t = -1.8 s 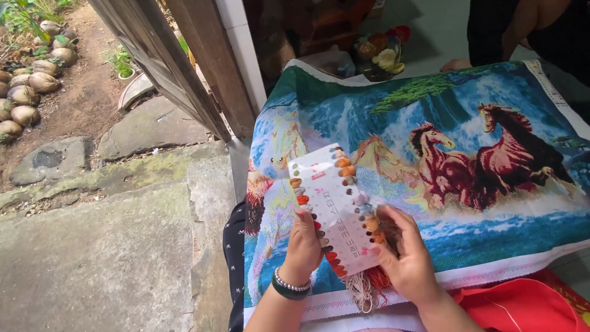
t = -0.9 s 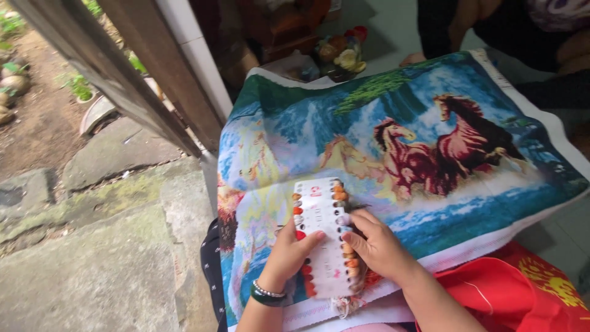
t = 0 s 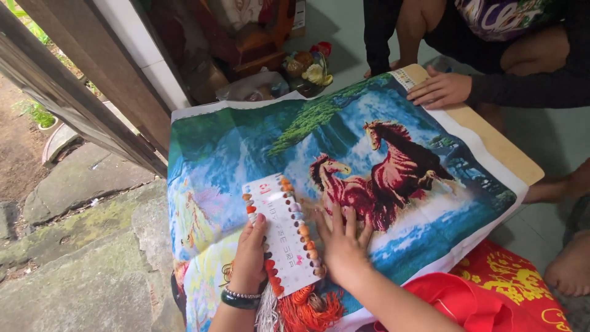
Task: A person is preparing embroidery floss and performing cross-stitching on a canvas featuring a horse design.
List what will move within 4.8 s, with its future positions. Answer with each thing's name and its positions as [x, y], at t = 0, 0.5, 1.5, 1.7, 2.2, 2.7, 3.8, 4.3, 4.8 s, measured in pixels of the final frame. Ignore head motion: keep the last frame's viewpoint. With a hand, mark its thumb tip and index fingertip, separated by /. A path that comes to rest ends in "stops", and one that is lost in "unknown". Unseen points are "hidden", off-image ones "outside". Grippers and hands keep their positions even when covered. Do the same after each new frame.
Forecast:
white floss organizer card with colored threads: [284, 236] [286, 232] [337, 135] [363, 130] [367, 138] [367, 142] stops
cross-stitch canvas with horse design: [304, 210] [311, 196] [342, 176] [339, 159] stops
left hand: [260, 219]/[270, 215] [269, 213]/[277, 213] [317, 126]/[326, 123] [346, 115]/[353, 115] [357, 135]/[354, 116] [357, 133]/[351, 118] stops
right hand: [334, 257]/[321, 210] [320, 257]/[323, 214] [358, 154]/[374, 129] [363, 169]/[396, 145] [440, 99]/[436, 93] [445, 99]/[447, 88] [442, 103]/[444, 91] [441, 105]/[437, 94] [443, 110]/[437, 100]

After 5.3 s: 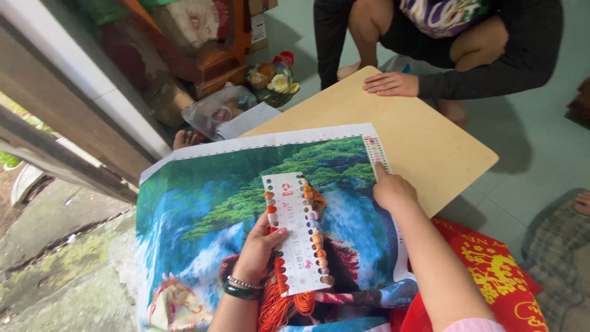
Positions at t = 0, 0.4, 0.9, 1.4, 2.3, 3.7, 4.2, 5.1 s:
white floss organizer card with colored threads: [296, 234] [297, 233] [298, 235] [296, 237] [301, 236] [308, 233] [262, 241] outside
cross-stitch canvas with horse design: [260, 275] [262, 273] [263, 276] [264, 278] [262, 274] [260, 273] [277, 288] [250, 307]
red embroidery floss skein: hidden hidden [276, 225] [273, 234] [278, 233] [286, 228] [243, 244] outside
left hand: [283, 233]/[282, 208] [284, 234]/[283, 209] [284, 235]/[285, 214] [279, 242]/[279, 214] [276, 248]/[285, 211] [284, 240]/[288, 210] [243, 256]/[233, 218] outside
right hand: [383, 182]/[380, 163] [384, 185]/[376, 163] [382, 184]/[377, 164] [381, 183]/[379, 167] [384, 190]/[377, 166] [374, 207]/[367, 187] [404, 175]/[400, 171] [306, 279]/[317, 246]

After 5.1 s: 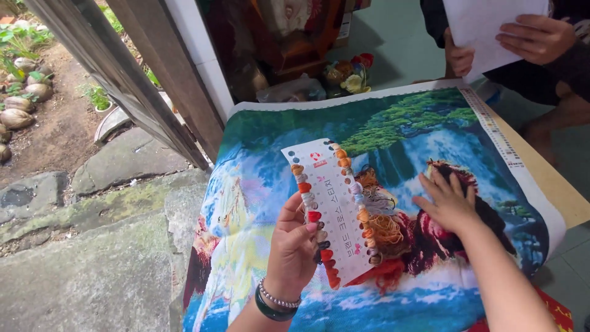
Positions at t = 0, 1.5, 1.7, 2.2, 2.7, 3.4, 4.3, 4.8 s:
white floss organizer card with colored threads: [333, 212] [321, 235] [316, 236] [317, 242] [327, 237] [342, 216] [317, 255] [300, 262]
cross-stitch canvas with horse design: [350, 219] [329, 214] stops
red embroidery floss skein: [314, 217] [324, 240] [319, 239] [317, 243] [306, 238] [299, 236] [297, 265] [290, 282]
left hand: [314, 228]/[304, 193] [322, 251]/[317, 241] [317, 248]/[311, 243] [315, 246]/[315, 247] [272, 267]/[286, 268] [242, 293]/[245, 281] [322, 264]/[318, 243] [294, 278]/[285, 255]
right hand: [414, 197]/[422, 175] [328, 272]/[317, 231] [330, 271]/[315, 234] [339, 274]/[314, 236] [366, 241]/[348, 221] [383, 225]/[370, 198] [339, 257]/[325, 245] [292, 321]/[296, 291]

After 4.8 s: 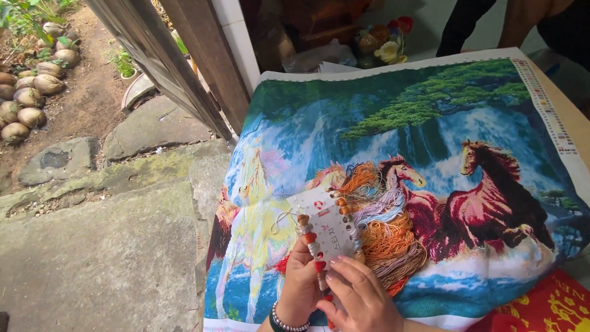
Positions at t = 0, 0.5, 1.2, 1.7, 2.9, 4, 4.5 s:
white floss organizer card with colored threads: [332, 247] [344, 251] [339, 251] [352, 250] [353, 246] [365, 240] [366, 241]
red embroidery floss skein: [319, 266] [319, 263] [326, 262] [339, 257] [345, 247] [361, 240] [366, 239]
left hand: [323, 262]/[316, 238] [340, 279]/[338, 263] [343, 287]/[348, 286] [367, 278]/[361, 272] [364, 249]/[365, 251] [366, 242]/[368, 245] [371, 240]/[369, 244]
right hand: [317, 304]/[327, 276] [339, 278]/[341, 267] [361, 268]/[358, 265] [373, 264]/[369, 262] [378, 252]/[369, 234] [386, 242]/[385, 237] [385, 243]/[385, 238]

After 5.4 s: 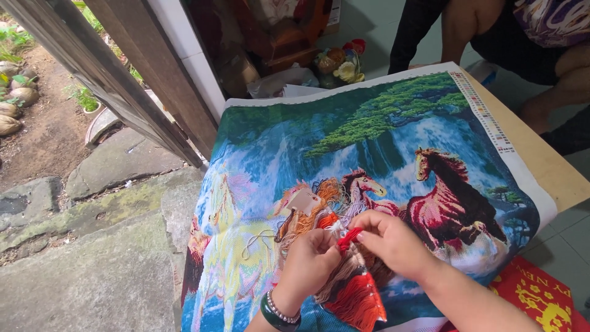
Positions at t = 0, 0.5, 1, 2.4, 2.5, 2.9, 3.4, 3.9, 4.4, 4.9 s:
red embroidery floss skein: [347, 240] [347, 236] [352, 231] [319, 235] [319, 238] [315, 249] [323, 239] [332, 244] [329, 247] [335, 242]
left hand: [334, 252]/[336, 255] [336, 253]/[337, 256] [335, 250]/[337, 251] [297, 231]/[296, 231] [297, 234]/[297, 236] [266, 238]/[280, 250] [290, 235]/[311, 239] [322, 246]/[324, 246] [315, 243]/[326, 254] [335, 253]/[334, 246]
right hand: [362, 239]/[351, 233] [358, 230]/[353, 221] [359, 222]/[350, 213] [333, 279]/[332, 225] [333, 273]/[328, 227] [345, 264]/[334, 229] [334, 250]/[331, 244] [341, 248]/[341, 247] [338, 255]/[335, 256] [339, 250]/[341, 250]

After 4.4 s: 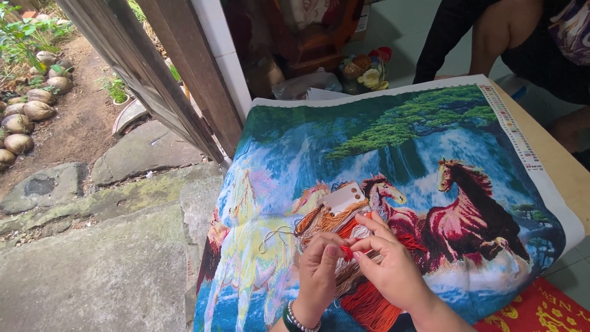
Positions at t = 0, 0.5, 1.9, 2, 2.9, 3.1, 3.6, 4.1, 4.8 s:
red embroidery floss skein: [348, 251] [352, 246] [363, 245] [363, 245] [353, 234] [351, 235] [341, 234] [333, 236] [289, 241]
left hand: [334, 245]/[344, 258] [352, 258]/[351, 251] [321, 243]/[320, 239] [318, 242]/[316, 238] [314, 225]/[323, 218] [301, 225]/[306, 218] [294, 228]/[301, 221] [288, 230]/[293, 224] [230, 239]/[232, 229]
right hand: [355, 260]/[352, 260] [357, 255]/[358, 255] [432, 222]/[425, 219] [437, 223]/[432, 223] [383, 248]/[382, 245] [408, 250]/[410, 244] [392, 247]/[389, 241] [378, 257]/[378, 222] [394, 241]/[389, 237]

